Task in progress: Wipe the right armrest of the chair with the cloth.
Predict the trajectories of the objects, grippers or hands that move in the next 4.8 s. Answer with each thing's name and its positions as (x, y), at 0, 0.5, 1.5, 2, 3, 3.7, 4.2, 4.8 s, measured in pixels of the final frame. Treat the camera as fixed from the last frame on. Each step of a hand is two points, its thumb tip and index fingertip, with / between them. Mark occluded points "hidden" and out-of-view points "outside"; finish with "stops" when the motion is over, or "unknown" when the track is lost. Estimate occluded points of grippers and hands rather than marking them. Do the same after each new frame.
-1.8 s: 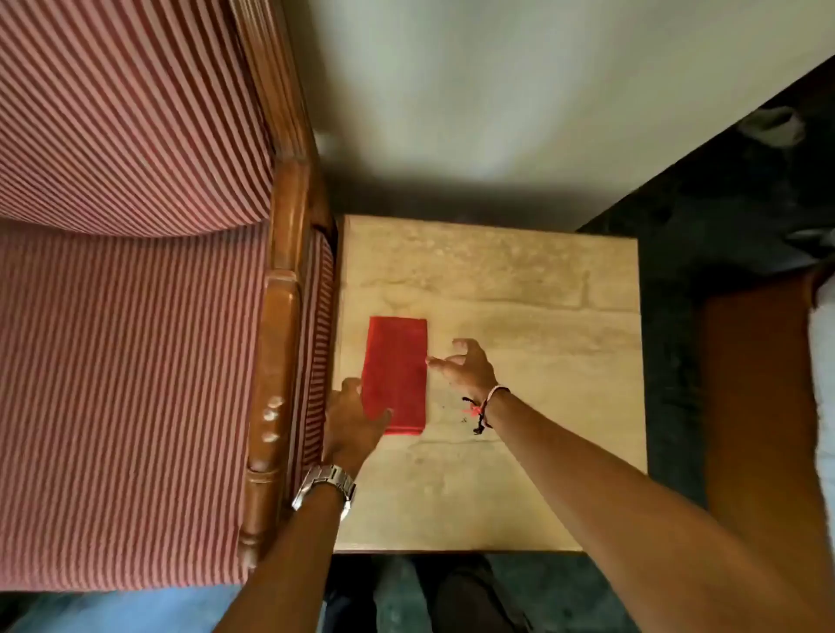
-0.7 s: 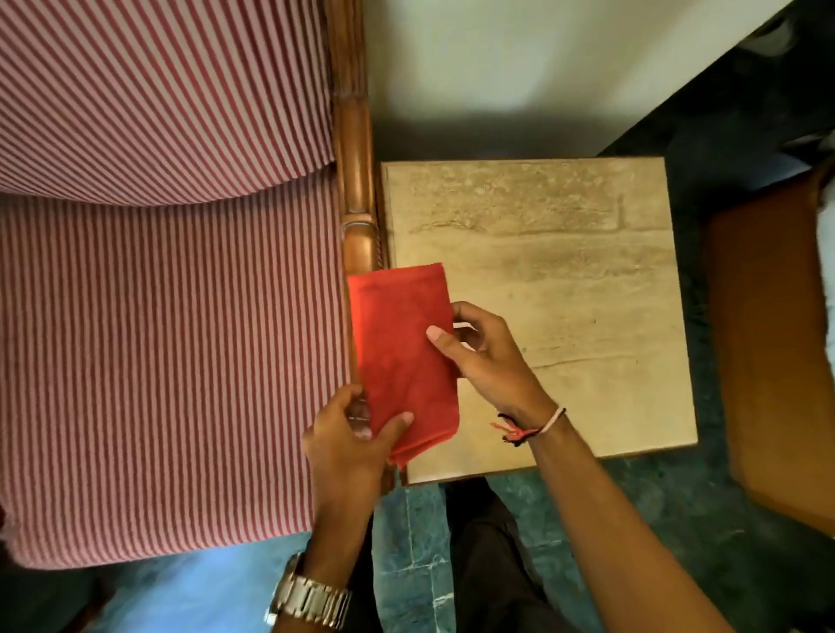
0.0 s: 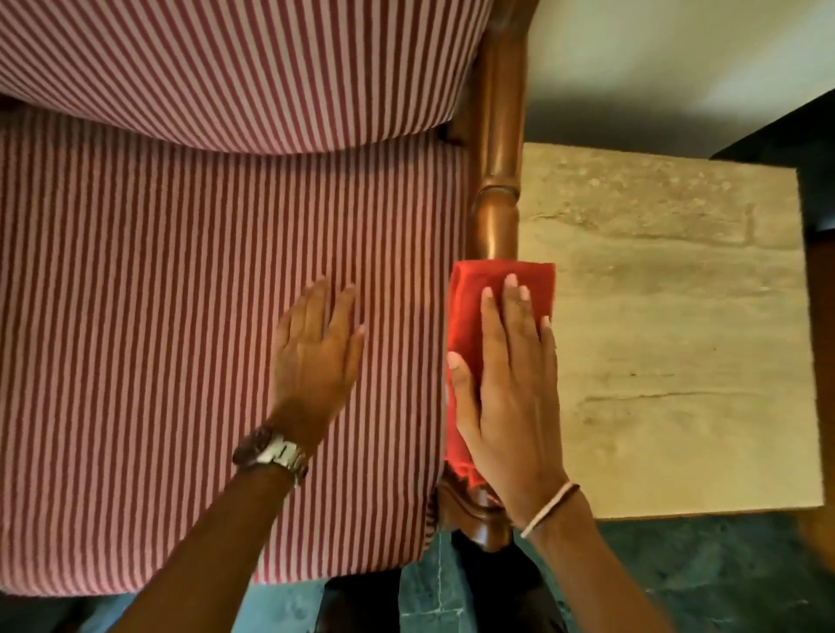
folded red cloth: (497, 372) (494, 288) (492, 296) (493, 357) (491, 389) (496, 292) (496, 247) (501, 367)
left hand: (358, 327)/(340, 287) (354, 316)/(343, 274) (354, 320)/(342, 276) (353, 321)/(341, 275) (353, 322)/(341, 276) (352, 322)/(341, 278) (351, 322)/(341, 278) (427, 338)/(454, 349)
right hand: (458, 351)/(497, 293) (468, 292)/(497, 227) (442, 302)/(495, 240) (414, 366)/(479, 289) (452, 396)/(477, 323) (446, 286)/(482, 213) (440, 249)/(482, 173) (548, 328)/(574, 290)

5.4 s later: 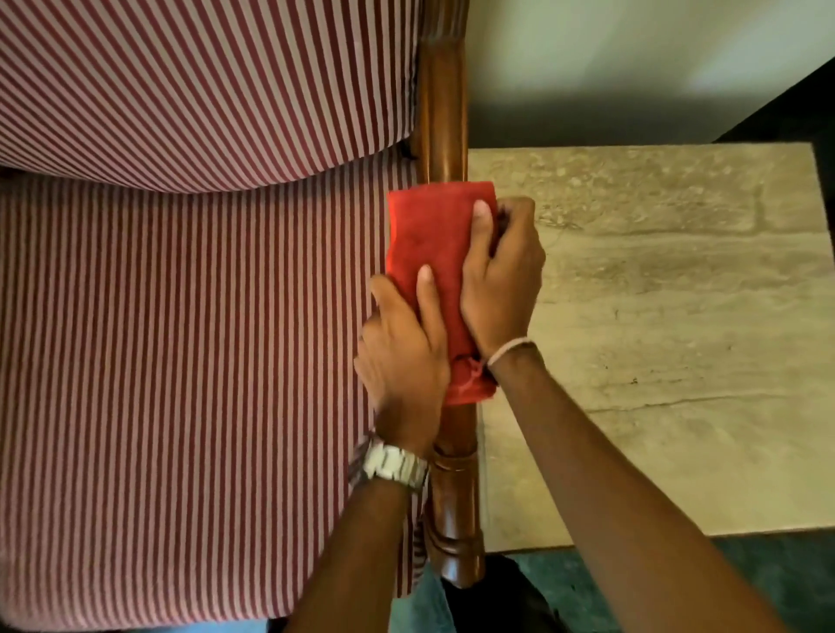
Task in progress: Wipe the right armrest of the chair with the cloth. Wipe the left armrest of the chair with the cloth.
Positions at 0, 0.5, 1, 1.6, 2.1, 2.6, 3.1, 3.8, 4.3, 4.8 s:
folded red cloth: (441, 291) (193, 323) outside outside outside outside outside outside outside outside
left hand: (433, 274)/(400, 284) (129, 316)/(160, 333) outside outside outside outside outside outside outside outside
right hand: (483, 204)/(484, 218) (235, 216)/(256, 222) outside (27, 365)/(70, 322) (102, 396)/(135, 347) (105, 395)/(138, 345) stops

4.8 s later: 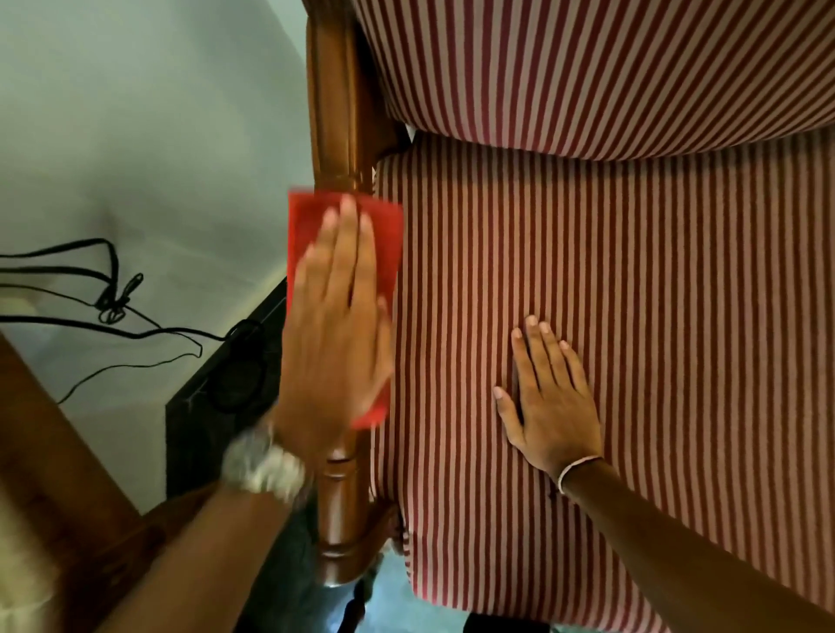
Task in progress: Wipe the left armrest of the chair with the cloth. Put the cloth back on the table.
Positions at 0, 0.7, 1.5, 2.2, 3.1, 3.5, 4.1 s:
folded red cloth: (342, 308) (333, 232) (334, 406) (336, 331) (333, 367) (356, 374) outside
left hand: (381, 294)/(357, 219) (362, 219)/(327, 143) (378, 395)/(343, 330) (376, 319)/(348, 249) (345, 412)/(295, 363) (372, 427)/(310, 389) outside
right hand: (501, 381)/(524, 329) (500, 382)/(524, 331) (503, 384)/(526, 334) (502, 387)/(526, 336) (346, 292)/(386, 241) (357, 291)/(378, 262) outside

